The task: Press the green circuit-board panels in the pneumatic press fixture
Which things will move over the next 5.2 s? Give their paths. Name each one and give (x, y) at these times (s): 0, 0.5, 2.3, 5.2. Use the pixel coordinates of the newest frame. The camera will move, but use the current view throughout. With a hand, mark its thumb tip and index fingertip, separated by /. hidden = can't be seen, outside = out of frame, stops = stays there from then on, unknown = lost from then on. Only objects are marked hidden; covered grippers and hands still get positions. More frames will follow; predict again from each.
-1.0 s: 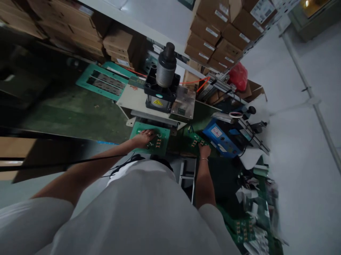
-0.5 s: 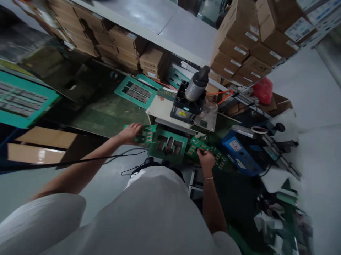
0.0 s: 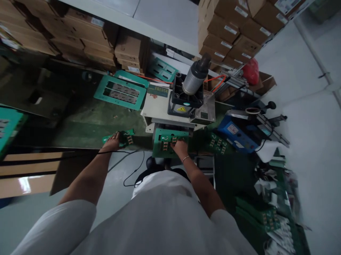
green circuit-board panel: (173, 143) (173, 142) (167, 133) (164, 141)
left hand: (122, 145)/(118, 131) (161, 150)/(164, 135) (152, 139)/(148, 131) (160, 151)/(163, 134)
right hand: (171, 144)/(176, 144) (178, 149)/(183, 138) (200, 137)/(195, 136) unknown

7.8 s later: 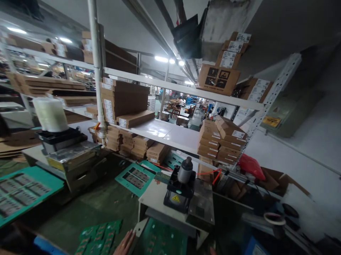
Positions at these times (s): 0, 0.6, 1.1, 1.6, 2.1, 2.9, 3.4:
green circuit-board panel: (163, 239) (163, 239) (163, 239) (163, 239) (163, 239) outside (116, 236)
green sliding fixture plate: (163, 239) (163, 239) (163, 239) (163, 239) (166, 251) (170, 230) (170, 230)

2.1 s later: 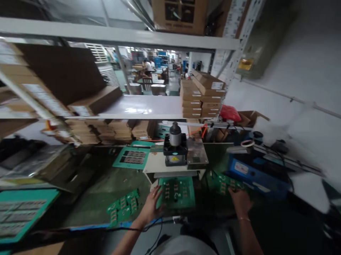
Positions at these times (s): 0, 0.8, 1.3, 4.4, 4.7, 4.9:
green circuit-board panel: (176, 191) (175, 203) (131, 203) (125, 206) stops
green circuit-board panel: (228, 185) (207, 194) (201, 196) hidden hidden hidden
green sliding fixture plate: (176, 193) (176, 179) stops
left hand: (161, 202)/(163, 189) (180, 217)/(180, 194) (131, 220)/(140, 193) (158, 212)/(153, 194) (157, 211)/(154, 192) (158, 208)/(153, 191)
right hand: (231, 187)/(233, 193) (207, 197)/(209, 204) (200, 199)/(203, 206) unknown

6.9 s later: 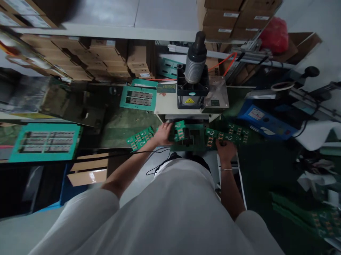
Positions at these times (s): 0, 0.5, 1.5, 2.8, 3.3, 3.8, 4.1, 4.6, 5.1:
green circuit-board panel: (173, 132) (141, 136) (138, 137) stops
green circuit-board panel: (219, 138) (186, 137) (187, 137) (182, 128) hidden hidden hidden hidden (185, 136)
left hand: (172, 143)/(172, 124) (148, 140)/(141, 130) (176, 145)/(177, 131) (165, 137)/(167, 126) (162, 136)/(165, 131) (167, 138)/(166, 134) (170, 138)/(168, 134) (172, 135)/(170, 131) (184, 144)/(187, 131)
right hand: (217, 140)/(220, 144) (185, 139)/(190, 139) (193, 143)/(196, 130) (204, 120)/(204, 118) unknown

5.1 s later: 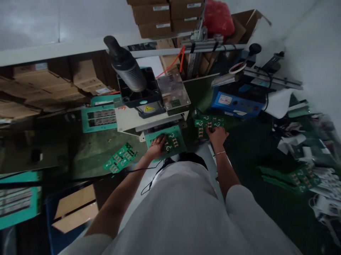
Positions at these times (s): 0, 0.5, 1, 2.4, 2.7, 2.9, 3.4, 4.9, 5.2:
green circuit-board panel: (165, 142) (148, 145) (122, 157) (119, 160) stops
green circuit-board panel: (208, 127) (201, 137) (167, 144) (166, 143) (165, 143) (165, 142) (163, 131) hidden hidden
green circuit-board panel: hidden (214, 123) (214, 123) (214, 123) (214, 123) (214, 123) (214, 123) (199, 128) (196, 131)
green sliding fixture plate: (166, 142) (166, 142) (166, 142) (166, 142) (166, 142) (166, 142) (163, 132) (157, 130) (159, 131)
left hand: (165, 152)/(165, 137) (148, 157)/(144, 139) (127, 161)/(118, 150) (166, 152)/(167, 141) (165, 152)/(166, 141) (165, 152)/(166, 141) (162, 137)/(163, 132) (154, 143)/(155, 135) (158, 142)/(160, 131)
right hand: (208, 129)/(212, 131) (199, 137)/(204, 140) (167, 145)/(172, 142) (184, 123)/(187, 120) (183, 119)/(184, 118) (183, 119)/(185, 117) (213, 122)/(216, 124) (197, 132)/(199, 136) (195, 133)/(197, 137)

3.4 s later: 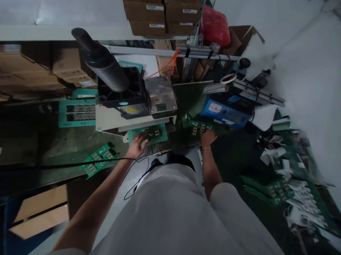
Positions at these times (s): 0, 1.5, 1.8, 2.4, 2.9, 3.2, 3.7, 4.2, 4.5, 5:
green circuit-board panel: (149, 134) hidden hidden (149, 149) (127, 151) (95, 161) stops
green circuit-board panel: (202, 129) (186, 134) (183, 137) (182, 139) (181, 138) (169, 143) (152, 146) stops
green sliding fixture plate: (148, 135) (142, 132) (144, 134) (148, 150) (150, 148) stops
left hand: (147, 141)/(148, 135) (138, 146)/(140, 138) (142, 146)/(146, 133) (149, 159)/(150, 142) (129, 164)/(127, 143) (102, 169)/(95, 154) (121, 153)/(117, 142) (140, 157)/(140, 142) (139, 158)/(138, 144) (139, 158)/(137, 144)
right hand: (201, 130)/(205, 131) (184, 138)/(185, 143) (182, 140)/(184, 143) (179, 142)/(181, 145) (178, 142)/(182, 146) (165, 147)/(170, 148) (148, 148)/(155, 146) (159, 153)/(161, 137) (160, 153)/(161, 138) (163, 140)/(167, 131)

